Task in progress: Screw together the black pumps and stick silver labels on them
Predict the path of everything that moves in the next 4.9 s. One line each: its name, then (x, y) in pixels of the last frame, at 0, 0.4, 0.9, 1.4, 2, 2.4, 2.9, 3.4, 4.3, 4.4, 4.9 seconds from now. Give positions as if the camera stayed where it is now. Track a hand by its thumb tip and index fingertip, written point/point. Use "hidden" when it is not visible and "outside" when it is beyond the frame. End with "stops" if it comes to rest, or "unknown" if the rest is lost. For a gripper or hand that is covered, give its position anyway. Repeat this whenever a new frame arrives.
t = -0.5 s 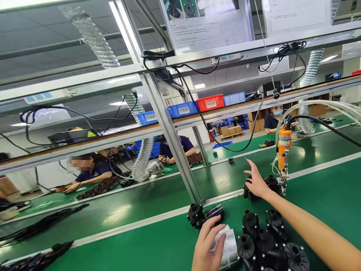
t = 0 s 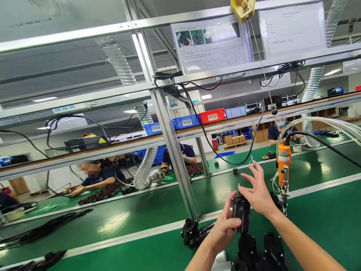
black pump: (241, 213) (229, 203) (230, 203) (229, 204) (230, 203) (230, 204) (235, 228) (232, 234) stops
black pump: hidden hidden hidden hidden hidden hidden (260, 200) (237, 202) (230, 196) (230, 196) (232, 199)
small silver label: (224, 212) (232, 202) (230, 206) (229, 206) (230, 206) (230, 210) hidden hidden hidden hidden hidden
small silver label: (227, 182) (235, 172) (233, 172) (234, 172) (234, 171) (237, 170) (240, 168) (243, 166) (233, 201) (232, 201) (234, 207)
small silver label: (232, 175) (242, 166) (239, 168) (239, 168) (239, 167) (240, 168) (246, 163) (252, 159) (236, 172) (236, 172) (241, 179)
left hand: (240, 221)/(236, 192) (227, 213)/(229, 195) (227, 216)/(229, 195) (226, 216)/(229, 194) (227, 216)/(229, 193) (227, 222)/(229, 191) (237, 248)/(241, 219) (234, 217)/(233, 191) (234, 212)/(227, 184) (234, 212)/(226, 184) (239, 220)/(230, 185)
right hand: (241, 186)/(253, 163) (235, 196)/(243, 171) (233, 201)/(239, 173) (233, 200)/(241, 172) (234, 202)/(240, 172) (233, 206)/(238, 177) (259, 190)/(257, 171) (242, 185)/(253, 163) (234, 196)/(238, 175) (234, 196)/(238, 175) (234, 202)/(241, 174)

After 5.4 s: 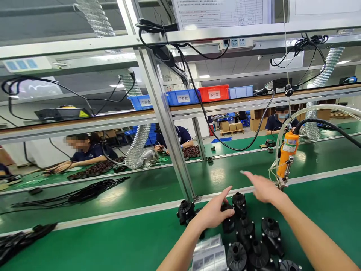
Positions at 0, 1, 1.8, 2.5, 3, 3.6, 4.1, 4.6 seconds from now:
black pump: (228, 218) (228, 218) (228, 218) (228, 218) (230, 218) (235, 174) (240, 173) hidden
black pump: (239, 204) (239, 204) (239, 204) (240, 205) (240, 205) (243, 168) (249, 166) hidden
black pump: hidden (242, 185) (228, 184) (237, 188) (250, 198) (254, 168) (262, 166) hidden
black pump: (271, 234) (271, 234) (271, 234) (271, 234) (271, 234) (271, 234) (270, 232) (237, 178)
black pump: (201, 214) (201, 214) (201, 214) (201, 214) (201, 214) (201, 214) (201, 214) (214, 201)
small silver label: (242, 172) hidden (231, 187) hidden hidden hidden hidden hidden
left hand: (233, 212)/(231, 187) (245, 196)/(240, 183) (240, 195)/(230, 177) (246, 209)/(234, 172) (241, 202)/(238, 198) (245, 165)/(242, 163) (225, 192)/(222, 186) (205, 211)/(214, 194)
right hand: (257, 197)/(244, 174) (244, 165)/(245, 160) (233, 182)/(236, 189) (232, 194)/(236, 175) (253, 212)/(249, 194) (252, 170)/(254, 166) (273, 223)/(262, 214) (237, 175)/(236, 175)

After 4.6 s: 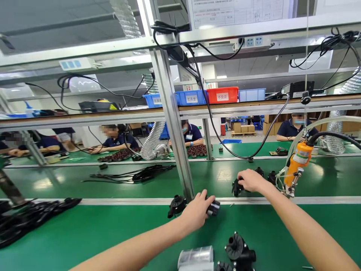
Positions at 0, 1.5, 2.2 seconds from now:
black pump: (239, 250) (243, 182) hidden
black pump: (177, 206) (226, 182) hidden
black pump: (224, 267) (224, 267) outside
black pump: outside outside (256, 227)
left hand: (202, 215)/(214, 199) (227, 185)/(227, 176) outside
right hand: (240, 183)/(239, 183) (241, 178)/(242, 174) (258, 213)/(258, 213)

